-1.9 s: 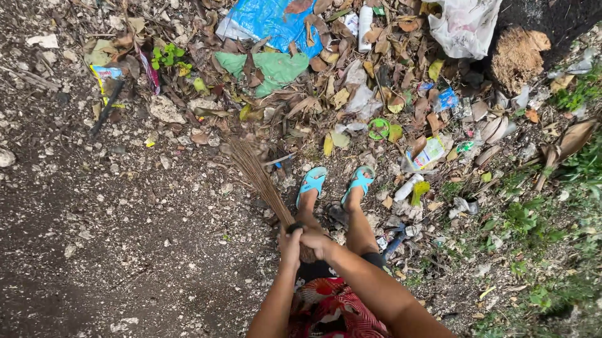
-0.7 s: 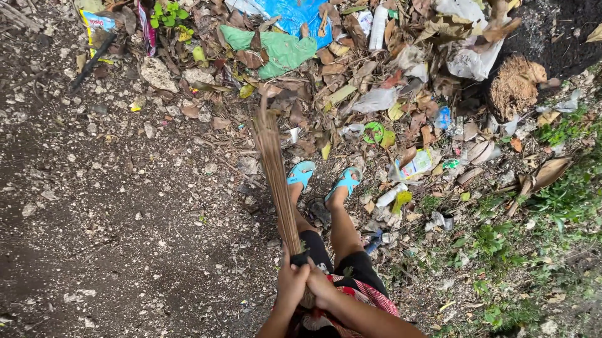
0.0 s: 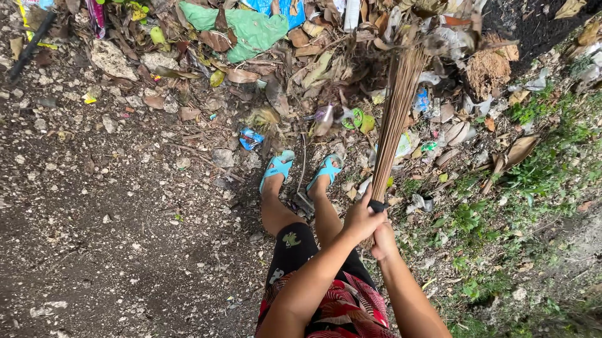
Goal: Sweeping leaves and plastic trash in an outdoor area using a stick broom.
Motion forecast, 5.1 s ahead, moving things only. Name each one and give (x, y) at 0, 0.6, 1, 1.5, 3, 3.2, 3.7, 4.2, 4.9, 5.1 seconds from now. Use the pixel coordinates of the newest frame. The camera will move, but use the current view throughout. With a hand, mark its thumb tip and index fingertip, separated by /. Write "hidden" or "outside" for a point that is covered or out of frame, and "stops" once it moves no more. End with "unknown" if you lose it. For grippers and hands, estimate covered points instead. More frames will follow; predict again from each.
stick broom: (393, 127) (276, 157) (275, 199) (412, 120) (349, 139) (416, 111) (327, 163) (335, 176) (386, 134) (322, 194)
left hand: (382, 216)/(366, 183) (305, 202)/(294, 190) (298, 262)/(279, 241) (393, 206)/(377, 170) (361, 183)/(344, 161) (369, 202)/(361, 168) (353, 206)/(330, 178) (357, 249)/(338, 221) (378, 230)/(363, 198) (346, 262)/(327, 239)
right hand: (369, 215)/(365, 211) (298, 201)/(295, 197) (286, 264)/(286, 257) (378, 205)/(375, 200) (353, 188)/(351, 179) (360, 206)/(365, 195) (344, 211)/(342, 203) (343, 245)/(342, 237) (366, 226)/(369, 218) (336, 265)/(335, 255)

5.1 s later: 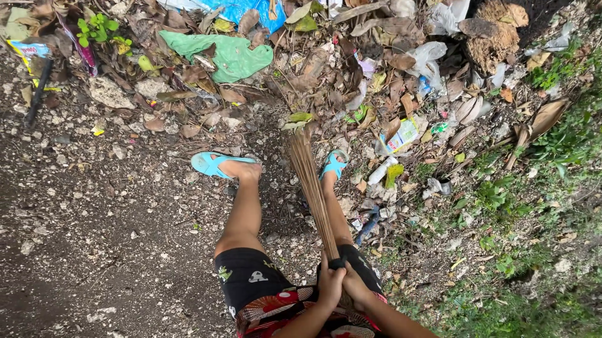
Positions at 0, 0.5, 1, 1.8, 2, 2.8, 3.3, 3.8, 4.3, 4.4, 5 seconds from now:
stick broom: (314, 197) (393, 96) (337, 177) (406, 116) (401, 162) (392, 185) (425, 122) (386, 124) (342, 129) (378, 98) (246, 170)
left hand: (343, 263)/(324, 241) (381, 172)/(367, 143) (356, 223)/(342, 204) (397, 196)/(385, 169) (396, 248)/(381, 216) (394, 225)/(388, 214) (407, 216)/(394, 187) (388, 180)/(375, 159) (368, 177)/(352, 160) (387, 154)/(371, 132) (297, 253)/(272, 234)
right hand: (333, 267)/(333, 256) (368, 169)/(371, 163) (345, 224)/(345, 217) (387, 193)/(388, 185) (384, 245)/(384, 240) (384, 227)/(378, 219) (394, 213)/(395, 206) (377, 179)/(377, 173) (358, 180)/(357, 172) (376, 154)/(378, 147) (286, 260)/(285, 243)

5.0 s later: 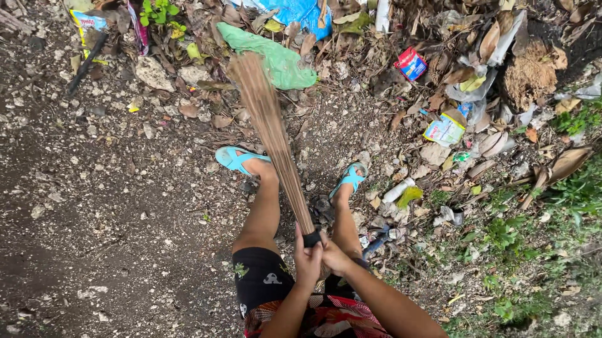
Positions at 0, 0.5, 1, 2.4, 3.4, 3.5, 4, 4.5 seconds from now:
stick broom: (279, 155) (358, 82) (287, 142) (292, 124) (350, 78) (384, 75) (342, 82) (348, 86)
left hand: (318, 243)/(296, 221) (363, 146)/(343, 122) (320, 195)/(305, 177) (320, 169)/(303, 151) (348, 118)/(339, 89) (365, 125)/(361, 91) (351, 121)/(336, 98) (366, 137)/(349, 115)
right hand: (306, 248)/(306, 233) (352, 149)/(351, 143) (312, 199)/(311, 194) (315, 179)/(311, 173) (339, 119)/(342, 113) (354, 121)/(357, 115) (343, 124)/(344, 118) (357, 138)/(352, 139)

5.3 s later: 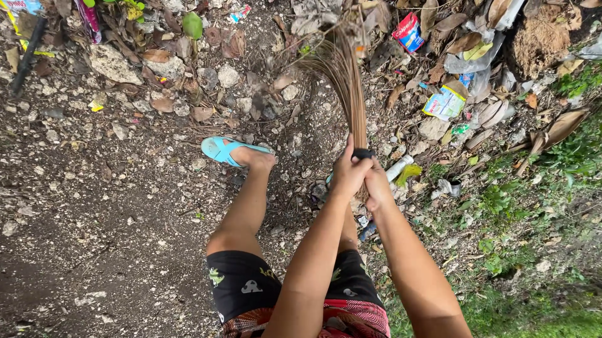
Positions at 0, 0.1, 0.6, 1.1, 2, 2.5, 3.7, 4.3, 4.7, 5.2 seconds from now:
stick broom: (352, 99) (377, 84) (283, 152) (328, 116) (372, 112) (391, 118) (240, 159) (216, 129) (191, 209) (198, 177)
left hand: (367, 160)/(346, 135) (385, 159)/(364, 131) (323, 255)/(300, 226) (335, 235)/(315, 202) (364, 212)/(350, 181) (364, 218)/(358, 189) (290, 211)/(264, 194) (278, 181)/(255, 163) (256, 246)/(235, 238) (255, 263)/(235, 235)
right hand: (357, 160)/(356, 154) (374, 158)/(374, 150) (311, 259)/(313, 241) (324, 233)/(332, 219) (355, 207)/(356, 200) (352, 216)/(352, 208) (287, 211)/(288, 201) (275, 194)/(274, 184) (252, 252)/(255, 238) (242, 263)/(247, 250)

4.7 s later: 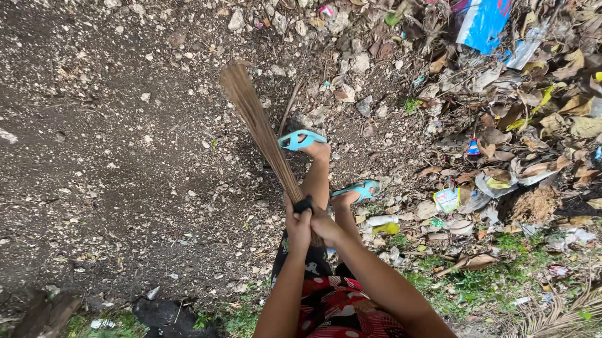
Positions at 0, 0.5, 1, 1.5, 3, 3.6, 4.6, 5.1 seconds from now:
stick broom: (267, 141) (306, 123) (381, 90) (362, 119) (386, 155) (479, 130) (441, 183) (419, 242)
left hand: (309, 211)/(286, 192) (307, 225)/(299, 190) (329, 202)/(327, 165) (333, 221)/(329, 190) (359, 232)/(356, 201) (409, 211)/(414, 180) (424, 275)/(427, 244) (419, 304)/(404, 262)
right hand: (298, 214)/(300, 204) (290, 218)/(296, 209) (322, 201)/(328, 186) (323, 216)/(339, 201) (349, 228)/(355, 221) (398, 203)/(406, 197) (406, 260)/(404, 251) (391, 277)/(381, 273)

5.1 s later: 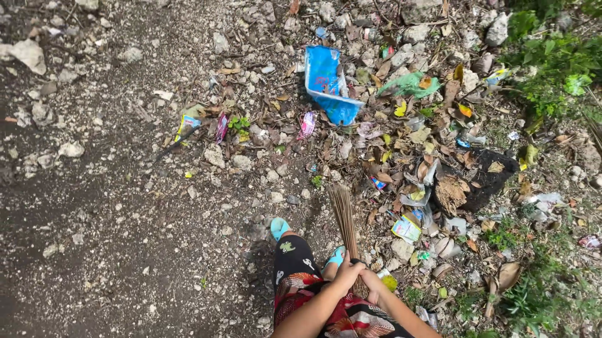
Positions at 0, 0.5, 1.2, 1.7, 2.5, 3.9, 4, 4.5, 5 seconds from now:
stick broom: (345, 225) (352, 172) (419, 242) (412, 182) (409, 250) (425, 297) (425, 292) (365, 188) (207, 146)
left hand: (366, 262)/(348, 247) (297, 196)/(281, 187) (194, 211)/(184, 211) (181, 214)/(175, 215) (209, 207)/(201, 203) (240, 258)/(228, 253) (237, 255)/(225, 248) (267, 184)/(256, 176) (236, 162)/(231, 169)
right hand: (354, 268)/(347, 271) (362, 205)/(362, 213) (416, 238)/(410, 248) (413, 201)/(411, 208) (415, 261)/(411, 267) (423, 326)/(422, 332) (423, 315)/(423, 321) (381, 231)/(381, 230) (239, 183)/(240, 180)

